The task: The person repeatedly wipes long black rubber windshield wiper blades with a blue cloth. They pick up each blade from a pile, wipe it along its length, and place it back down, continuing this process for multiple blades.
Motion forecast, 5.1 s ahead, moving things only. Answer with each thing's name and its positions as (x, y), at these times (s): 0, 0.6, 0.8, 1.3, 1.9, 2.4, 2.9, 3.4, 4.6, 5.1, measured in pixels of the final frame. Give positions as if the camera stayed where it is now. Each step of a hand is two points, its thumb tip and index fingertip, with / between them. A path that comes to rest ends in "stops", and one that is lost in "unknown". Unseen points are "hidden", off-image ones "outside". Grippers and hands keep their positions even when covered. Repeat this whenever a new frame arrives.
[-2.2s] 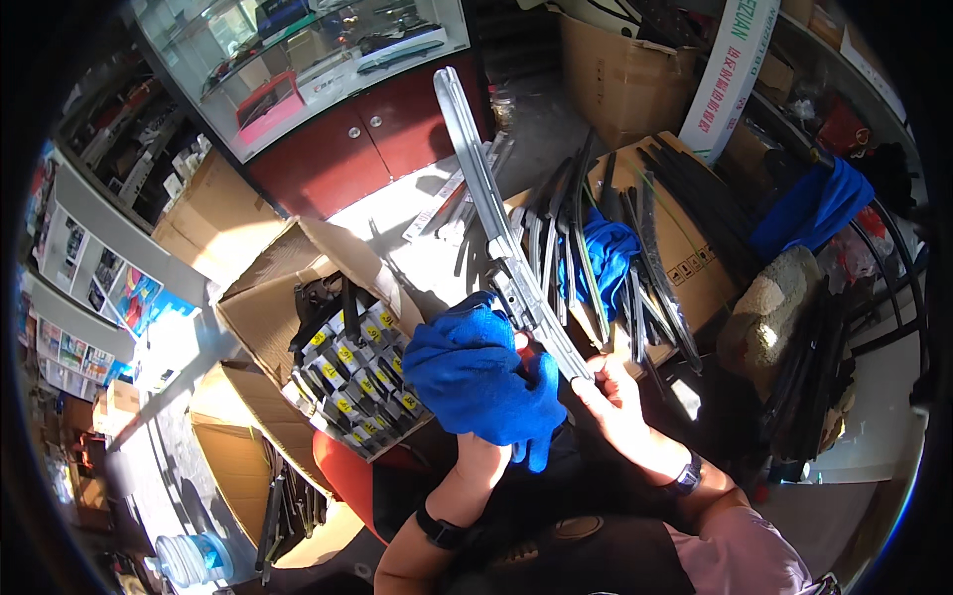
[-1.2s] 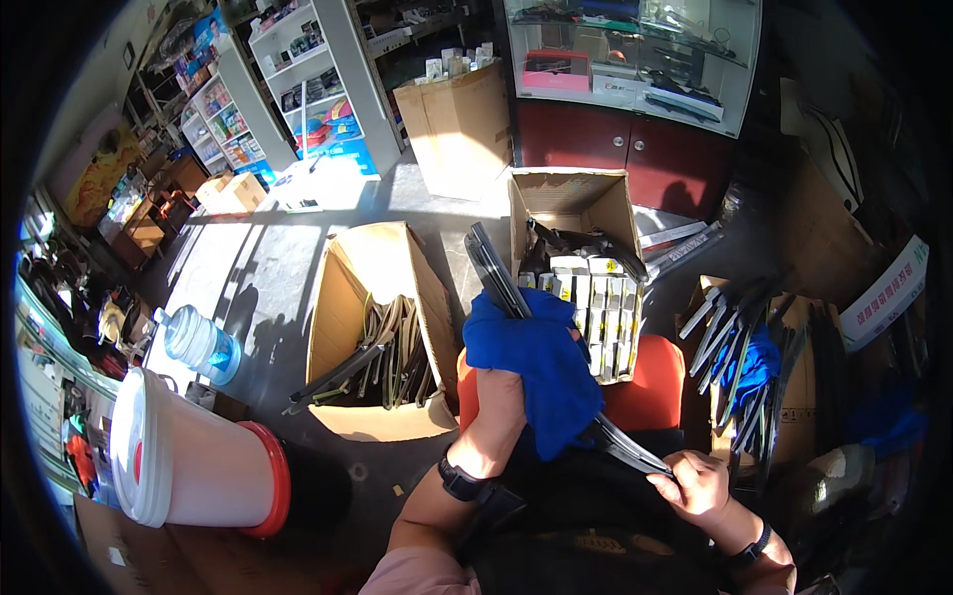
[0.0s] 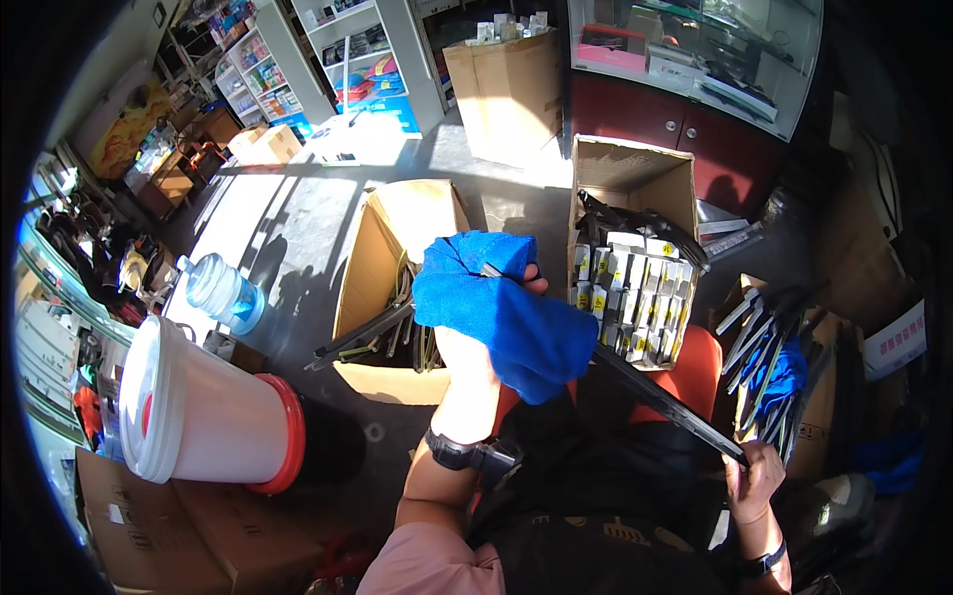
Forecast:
blue cloth: (499, 312) (497, 323) (502, 322) (484, 331) (463, 343) (482, 345) (496, 308) (502, 289) (639, 363) (673, 375)
black wiper blade: (625, 372) (633, 370) (644, 361) (616, 391) (578, 390) (577, 405) (613, 378) (609, 368) (636, 266) (719, 308)
left hand: (466, 268)/(499, 256) (447, 290)/(497, 275) (463, 280)/(505, 276) (475, 278)/(499, 263) (485, 321)/(486, 288) (474, 309)/(498, 302) (475, 268)/(514, 266) (465, 257)/(495, 242) (646, 344)/(648, 326) (695, 380)/(697, 352)
right hand: (726, 457)/(744, 448) (746, 432)/(762, 413) (765, 416)/(780, 399) (712, 444)/(728, 430) (676, 460)/(690, 448) (672, 478)/(671, 467) (708, 466)/(670, 485) (676, 461)/(648, 474) (673, 409)/(648, 410) (725, 253)/(703, 269)

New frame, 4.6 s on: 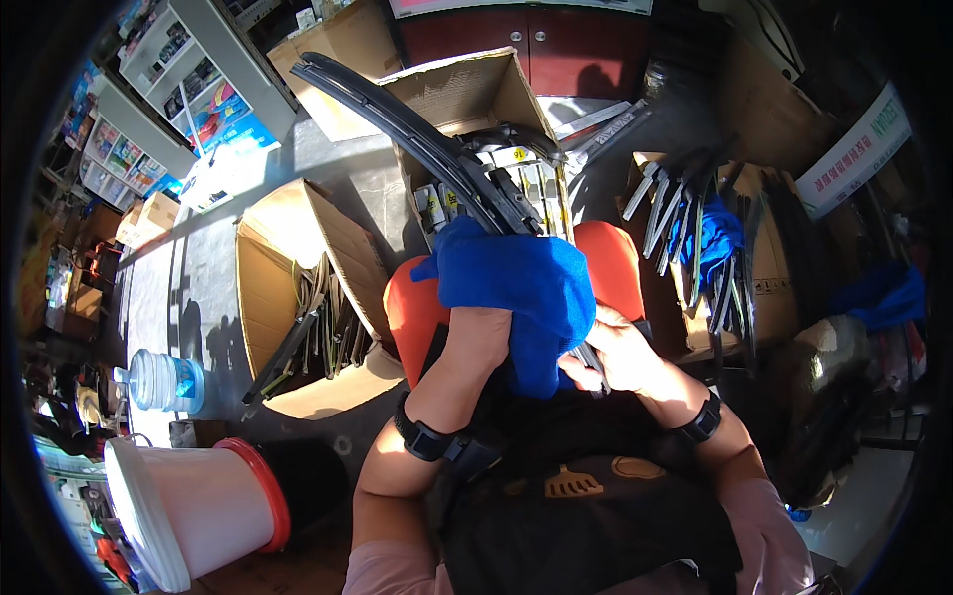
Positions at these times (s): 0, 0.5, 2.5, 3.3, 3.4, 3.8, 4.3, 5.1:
blue cloth: (518, 290) (562, 290) (579, 331) (508, 356) (499, 350) (508, 351) (511, 345) (530, 333)
black wiper blade: (474, 186) (585, 196) (689, 217) (691, 60) (659, 17) (531, 33) (498, 103) hidden
left hand: (516, 267)/(516, 244) (590, 287)/(583, 253) (617, 337)/(621, 313) (534, 354)/(548, 357) (523, 344)/(541, 351) (520, 343)/(544, 343) (522, 339)/(542, 324) (559, 339)/(556, 321)
right hand: (579, 327)/(553, 336) (562, 129)/(545, 159) (750, 117)/(725, 175) outside/(751, 12) outside (499, 77)/(512, 61) (485, 109)/(485, 89) (763, 287)/(767, 296)

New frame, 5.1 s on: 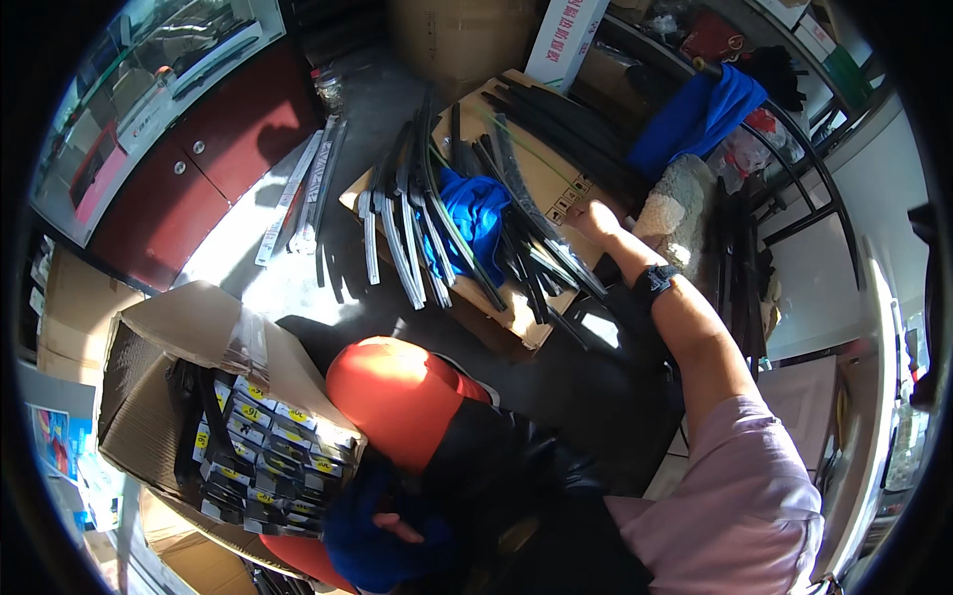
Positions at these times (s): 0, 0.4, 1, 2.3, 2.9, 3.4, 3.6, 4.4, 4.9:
blue cloth: (380, 538) (391, 518) (391, 511) (372, 564) (362, 548) (332, 574) outside outside outside
black wiper blade: hidden (540, 239) (556, 187) (418, 251) (261, 475) (248, 540) (260, 567) (307, 588) (329, 594)
left hand: (403, 519)/(387, 502) (400, 497)/(393, 491) (419, 494)/(388, 468) (348, 551)/(356, 532) (344, 525)/(323, 498) (304, 574)/(293, 534) (240, 583)/(234, 547) outside/(228, 592) outside
right hand: (555, 218)/(565, 218) (548, 257)/(560, 245) (575, 222)/(555, 229) (506, 336)/(474, 347) (425, 498)/(418, 483) (418, 535)/(406, 531) (433, 544)/(421, 534) (467, 520)/(457, 515) (488, 513)/(469, 506)

